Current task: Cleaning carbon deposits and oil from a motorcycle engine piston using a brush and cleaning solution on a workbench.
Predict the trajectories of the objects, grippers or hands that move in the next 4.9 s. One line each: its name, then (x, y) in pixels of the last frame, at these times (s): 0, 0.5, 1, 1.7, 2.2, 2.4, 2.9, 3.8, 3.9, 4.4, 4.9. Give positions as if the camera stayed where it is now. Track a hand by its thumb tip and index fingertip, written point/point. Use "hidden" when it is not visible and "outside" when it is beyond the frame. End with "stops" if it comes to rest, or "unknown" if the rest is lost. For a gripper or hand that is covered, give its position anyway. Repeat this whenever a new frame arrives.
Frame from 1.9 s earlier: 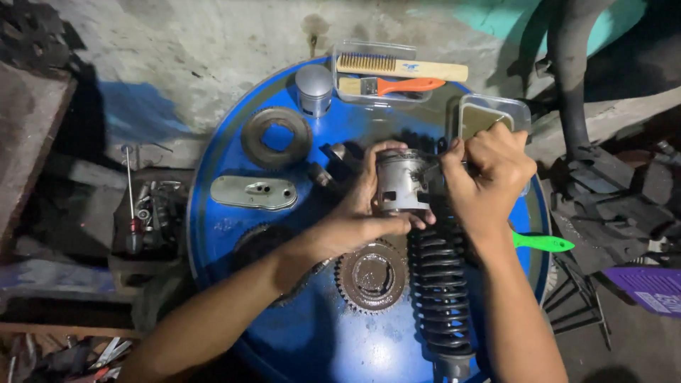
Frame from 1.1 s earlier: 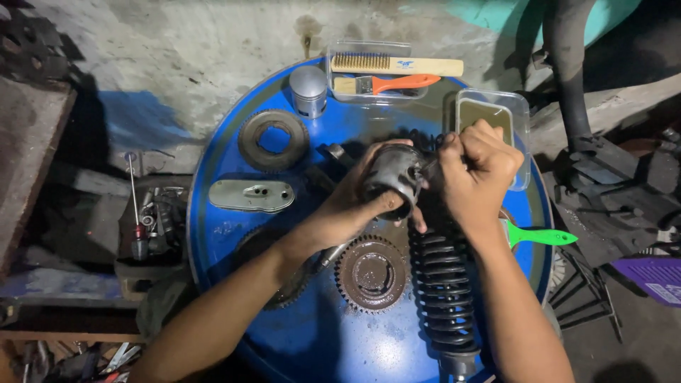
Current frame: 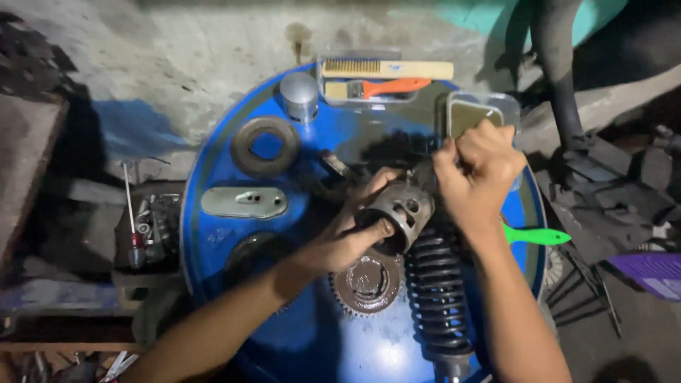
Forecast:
dirty metal piston: (398, 215) (374, 182) (365, 183) (369, 196) (369, 200) (362, 195) (362, 202) (362, 195) (358, 202) stops
small black wire brush: (452, 165) (438, 178) (432, 178) (431, 174) (422, 187) (410, 196) (422, 199) (441, 174) (423, 204) stops
left hand: (402, 212)/(408, 166) (384, 201)/(388, 140) (360, 148)/(377, 145) (370, 159)/(384, 163) (380, 173)/(384, 169) (378, 170)/(383, 167) (382, 178)/(386, 169) (362, 155)/(370, 167) (360, 149)/(370, 162) (365, 166)/(382, 173) (375, 173)/(384, 175)
right hand: (449, 138)/(467, 178) (432, 152)/(440, 187) (426, 150)/(438, 188) (429, 154)/(438, 181) (420, 160)/(436, 195) (390, 189)/(411, 228) (395, 191)/(416, 232) (437, 154)/(450, 191) (400, 199)/(415, 239) (420, 178)/(433, 209) (405, 187)/(421, 231)

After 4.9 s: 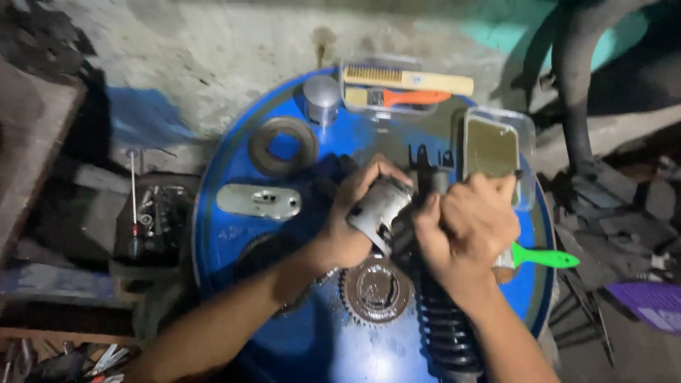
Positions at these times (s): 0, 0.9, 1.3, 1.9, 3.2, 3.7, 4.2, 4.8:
dirty metal piston: (381, 212) (384, 212) (385, 211) (369, 183) (372, 192) (373, 196) (369, 200) (362, 187)
small black wire brush: (447, 212) (450, 199) (455, 196) (535, 173) (483, 278) (474, 285) (465, 292) (495, 276)
green-handled paintbrush: (527, 255) (527, 255) (527, 255) (527, 255) (466, 228) (453, 230) (442, 238) (477, 228)
left hand: (400, 180)/(409, 183) (403, 198)/(406, 187) (406, 201)/(402, 176) (373, 145)/(399, 164) (392, 184)/(386, 163) (399, 207)/(387, 163) (400, 213)/(385, 167) (369, 164)/(375, 154)
right hand: (430, 196)/(442, 241) (443, 183)/(458, 219) (450, 172)/(464, 219) (500, 189)/(532, 168) (479, 256)/(467, 201) (483, 281)/(453, 204) (478, 292)/(444, 211) (465, 244)/(466, 204)

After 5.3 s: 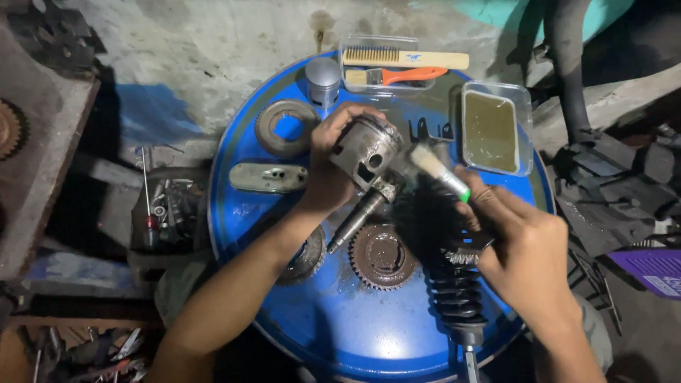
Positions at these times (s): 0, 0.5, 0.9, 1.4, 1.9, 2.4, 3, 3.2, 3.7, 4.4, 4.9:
dirty metal piston: (366, 151) (371, 150) (368, 154) (361, 143) (369, 148) (372, 150) (372, 144) (368, 143) (371, 140) (383, 157) (383, 154)
small black wire brush: (481, 245) (452, 282) (445, 282) (462, 270) (475, 228) (459, 256) (455, 274) (522, 222) (515, 239) (501, 226) (507, 225)
green-handled paintbrush: (465, 195) (427, 217) (417, 225) (426, 215) (450, 184) (432, 196) (426, 219) (505, 188) (516, 232) (477, 199) (484, 200)
left hand: (378, 130)/(380, 123) (382, 139)/(372, 116) (384, 140)/(366, 121) (366, 128)/(355, 112) (380, 138)/(359, 112) (382, 142)/(372, 114) (379, 133)/(374, 113) (379, 138)/(367, 106) (360, 124)/(383, 123) (390, 150)/(397, 121) (397, 150)/(398, 120)
right hand: (480, 216)/(462, 170) (456, 277)/(419, 197) (465, 275)/(411, 198) (470, 244)/(423, 190) (489, 228)/(452, 159) (458, 228)/(430, 168) (466, 262)/(422, 195) (535, 235)/(516, 188) (535, 245)/(505, 217) (508, 233)/(470, 171) (495, 221)/(474, 217)

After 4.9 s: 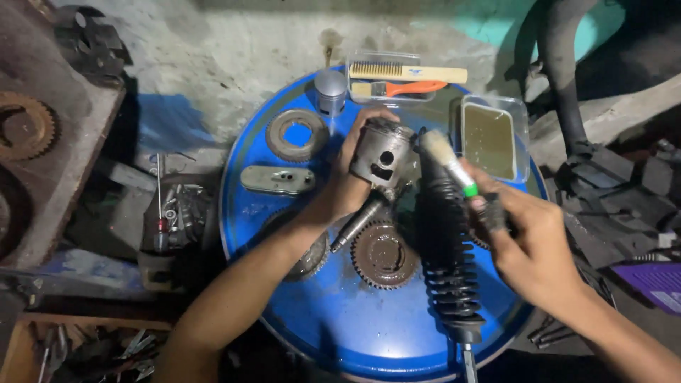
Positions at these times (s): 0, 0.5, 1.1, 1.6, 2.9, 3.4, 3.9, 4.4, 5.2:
dirty metal piston: (381, 153) (362, 136) (372, 146) (365, 137) (368, 134) (370, 140) (379, 157) (375, 145) (379, 150)
small black wire brush: (496, 218) (488, 220) (509, 210) (522, 220) (443, 127) (434, 141) (423, 145) stops
green-handled paintbrush: (470, 190) (453, 181) (460, 176) (516, 196) (479, 175) stops
left hand: (393, 150)/(394, 122) (353, 113)/(363, 92) (356, 133)/(382, 139) (365, 126)/(396, 143) (358, 138)/(365, 97) (387, 133)/(371, 98) (409, 170)/(384, 133) (388, 128)/(380, 116) (405, 144)/(387, 126)
right hand: (484, 214)/(465, 212) (460, 205)/(443, 184) (468, 208)/(458, 184) (538, 234)/(526, 208) (429, 110)/(431, 127) (416, 132)/(421, 151) (402, 148)/(410, 167) (400, 142)/(408, 161) (396, 147)/(406, 167)

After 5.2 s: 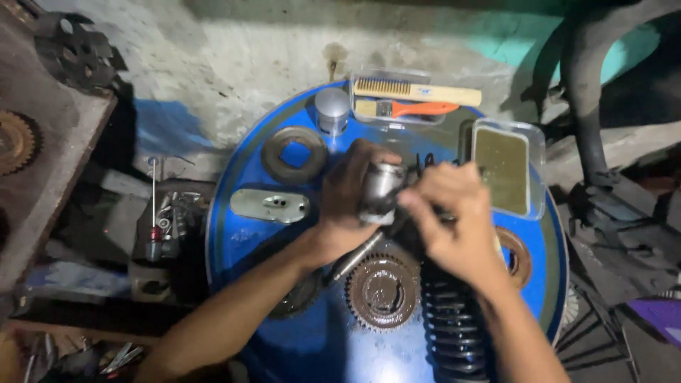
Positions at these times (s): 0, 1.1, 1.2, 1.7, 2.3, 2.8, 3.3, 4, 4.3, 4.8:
dirty metal piston: (381, 193) (379, 190) (375, 189) (364, 188) (366, 199) (374, 201) (378, 202) (371, 202) (373, 205) (373, 207)
small black wire brush: (428, 191) (449, 177) (425, 191) (438, 180) (436, 186) (431, 187) (434, 189) (441, 185) (428, 198) (419, 203)
left hand: (411, 189)/(391, 166) (398, 174)/(388, 156) (406, 187)/(385, 156) (387, 173)/(376, 153) (388, 179)/(388, 172) (392, 180)/(385, 162) (392, 190)/(391, 170) (384, 180)/(387, 171) (382, 190)/(388, 174) (397, 197)/(386, 172)
right hand: (400, 193)/(410, 213) (423, 172)/(426, 187) (391, 200)/(400, 213) (410, 179)/(415, 194) (418, 183)/(425, 198) (407, 193)/(421, 208) (410, 197)/(417, 207) (424, 179)/(426, 195) (406, 208)/(408, 222) (394, 213)/(400, 229)

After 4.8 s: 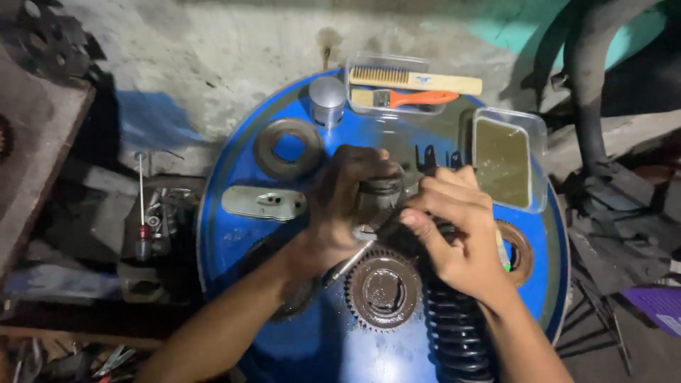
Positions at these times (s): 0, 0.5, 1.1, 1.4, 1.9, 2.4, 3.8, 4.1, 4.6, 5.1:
dirty metal piston: (378, 205) (377, 202) (377, 201) (375, 197) (375, 197) (379, 193) (368, 194) (370, 195) (367, 190) (365, 186)
small black wire brush: (426, 199) (419, 200) (449, 177) (441, 178) (435, 183) (435, 187) (394, 220) (418, 208) (407, 243) (428, 202)
left hand: (404, 194)/(391, 168) (408, 208)/(392, 168) (397, 175)/(393, 165) (389, 168)/(391, 159) (402, 192)/(385, 163) (413, 186)/(389, 159) (395, 175)/(384, 163) (401, 182)/(381, 164) (388, 168)/(380, 159) (337, 134)/(372, 153)
right hand: (399, 211)/(404, 227) (392, 214)/(399, 228) (430, 175)/(434, 196) (427, 180)/(435, 199) (416, 191)/(428, 202) (416, 192)/(429, 209) (384, 239)/(362, 217) (411, 222)/(388, 192) (392, 248)/(363, 220) (416, 211)/(395, 183)

